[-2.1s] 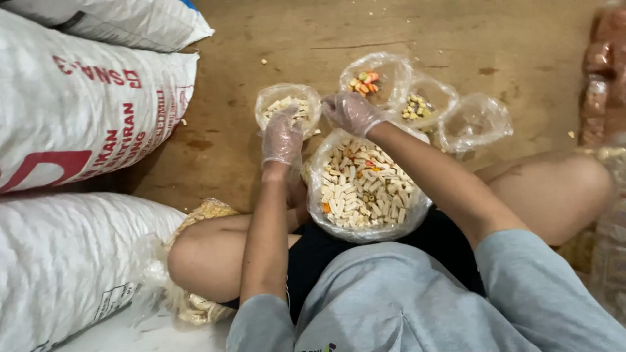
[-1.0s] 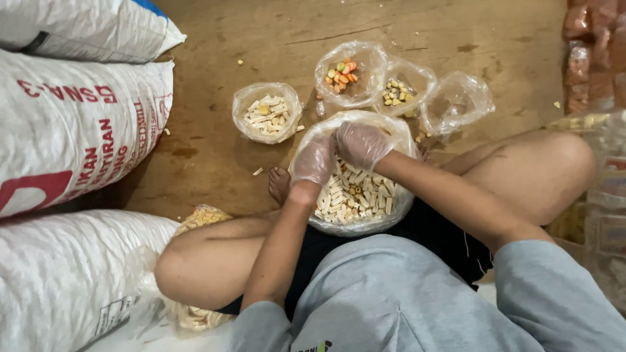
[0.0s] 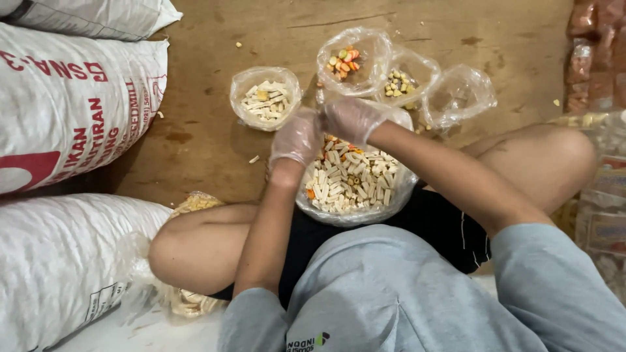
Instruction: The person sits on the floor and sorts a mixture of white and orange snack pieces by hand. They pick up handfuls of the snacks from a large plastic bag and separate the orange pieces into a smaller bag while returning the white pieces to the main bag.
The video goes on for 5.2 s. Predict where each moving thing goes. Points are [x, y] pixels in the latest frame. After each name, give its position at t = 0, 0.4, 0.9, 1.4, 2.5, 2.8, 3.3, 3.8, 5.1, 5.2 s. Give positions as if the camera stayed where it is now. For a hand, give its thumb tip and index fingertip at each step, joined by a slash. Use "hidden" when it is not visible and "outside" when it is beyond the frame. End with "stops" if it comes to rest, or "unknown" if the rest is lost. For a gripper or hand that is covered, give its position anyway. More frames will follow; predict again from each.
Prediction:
left hand: [313, 135]/[314, 130] [332, 159]/[330, 160] [327, 153]/[326, 160] [281, 114]/[275, 113] [325, 165]/[323, 170] [325, 164]/[324, 169] [326, 168]/[323, 172] [326, 170]/[325, 175] [307, 142]/[307, 145] [322, 155]/[320, 160]
right hand: [321, 131]/[323, 127] [333, 161]/[341, 159] [331, 154]/[341, 154] [296, 117]/[302, 108] [319, 169]/[328, 159] [326, 169]/[335, 161] [335, 156]/[335, 147] [334, 149]/[332, 139] [334, 135]/[335, 131] [338, 152]/[336, 145]

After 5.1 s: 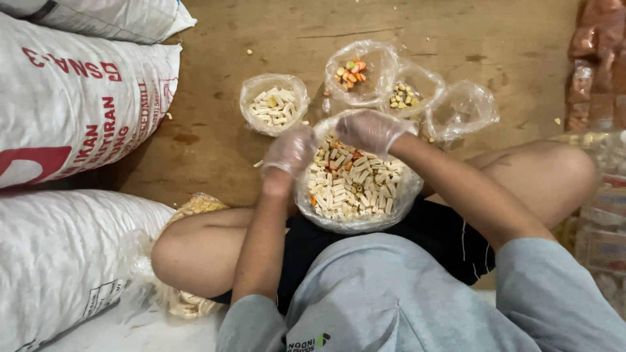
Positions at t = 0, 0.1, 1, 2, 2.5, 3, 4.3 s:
left hand: [314, 147]/[313, 149] [328, 160]/[325, 165] [338, 164]/[334, 163] [277, 106]/[266, 101] [338, 152]/[338, 152] [333, 145]/[330, 147] [293, 113]/[290, 104]
right hand: [341, 141]/[342, 138] [344, 158]/[342, 152] [338, 141]/[334, 133] [295, 105]/[293, 85] [358, 142]/[365, 137] [345, 138]/[355, 140] [299, 117]/[305, 111]

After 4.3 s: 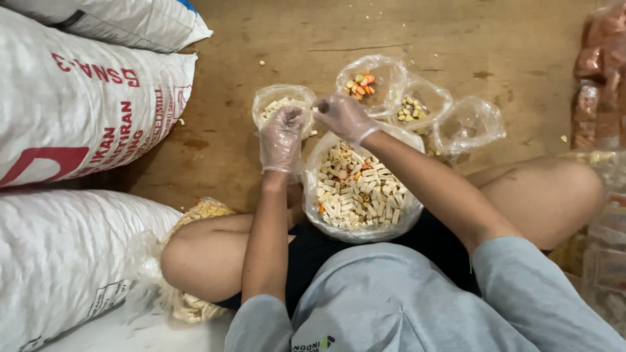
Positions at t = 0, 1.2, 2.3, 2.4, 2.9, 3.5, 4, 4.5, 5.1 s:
handful of white snack sticks: hidden hidden hidden hidden [358, 149] [285, 109] [312, 107] hidden hidden
left hand: [303, 120]/[301, 112] [355, 167]/[349, 159] [376, 190]/[370, 187] [370, 185]/[367, 185] [359, 148]/[358, 155] [290, 108]/[280, 106] [313, 119]/[303, 104] [319, 113]/[312, 105] [348, 147]/[344, 149]
right hand: [309, 124]/[314, 119] [355, 155]/[360, 156] [367, 173]/[384, 166] [371, 169]/[383, 169] [359, 155]/[364, 150] [298, 108]/[300, 99] [347, 101]/[348, 101] [350, 128]/[347, 120] [365, 171]/[370, 159]

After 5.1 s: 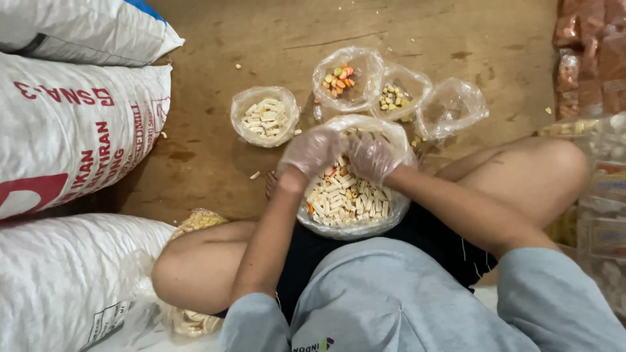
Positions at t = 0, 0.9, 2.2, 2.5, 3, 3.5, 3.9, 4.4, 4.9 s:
left hand: [330, 146]/[327, 148] [343, 173]/[342, 166] [258, 119]/[257, 118] [304, 138]/[295, 137] [339, 164]/[336, 166] [332, 165]/[327, 171] [336, 143]/[330, 147] [353, 80]/[349, 81] [341, 94]/[339, 93]
right hand: [352, 166]/[356, 153] [361, 150]/[370, 155] [294, 117]/[300, 117] [314, 129]/[317, 127] [354, 156]/[363, 162] [349, 160]/[354, 155] [351, 144]/[364, 148] [365, 72]/[371, 70] [371, 86]/[372, 86]

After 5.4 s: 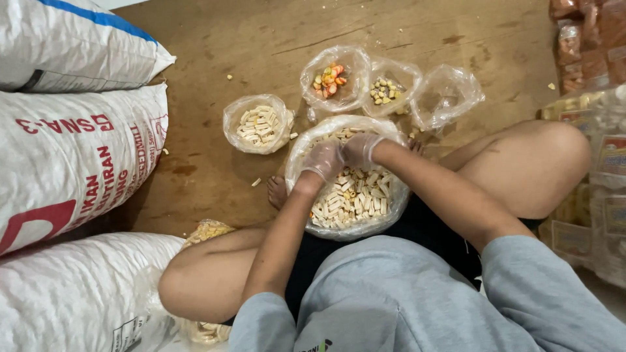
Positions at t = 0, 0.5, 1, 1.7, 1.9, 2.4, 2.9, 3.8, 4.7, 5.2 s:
left hand: [346, 161]/[342, 164] [342, 170]/[334, 163] [337, 170]/[336, 175] [343, 169]/[341, 174] [343, 169]/[340, 175] [342, 165]/[340, 168] [327, 86]/[321, 85] [335, 127]/[328, 130] [336, 166]/[327, 161] [308, 155]/[310, 156]
right hand: [344, 168]/[353, 164] [337, 163]/[345, 161] [343, 162]/[360, 151] [348, 113]/[348, 108] [349, 104]/[351, 99] [346, 86]/[347, 83] [354, 79]/[346, 69] [344, 162]/[351, 152] [332, 142]/[343, 140] [333, 148]/[345, 147]

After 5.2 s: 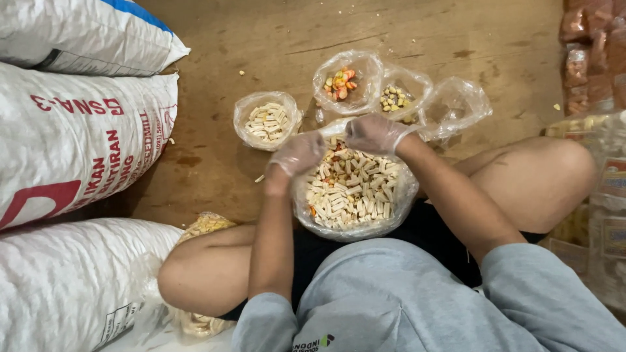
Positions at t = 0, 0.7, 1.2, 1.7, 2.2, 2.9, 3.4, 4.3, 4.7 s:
handful of white snack sticks: hidden hidden hidden hidden hidden [325, 142] [291, 130] [292, 132] hidden
left hand: [322, 153]/[323, 154] [271, 127]/[269, 126] [313, 164]/[310, 168] [339, 164]/[323, 146] [330, 156]/[328, 154] [322, 137]/[325, 135] [282, 116]/[279, 113] [289, 119]/[289, 119] [361, 151]/[360, 148]
right hand: [345, 149]/[356, 149] [309, 142]/[313, 136] [317, 132]/[317, 124] [325, 145]/[329, 157] [333, 147]/[343, 145] [343, 129]/[345, 126] [311, 122]/[314, 118] [311, 128]/[314, 130] [347, 169]/[347, 161]

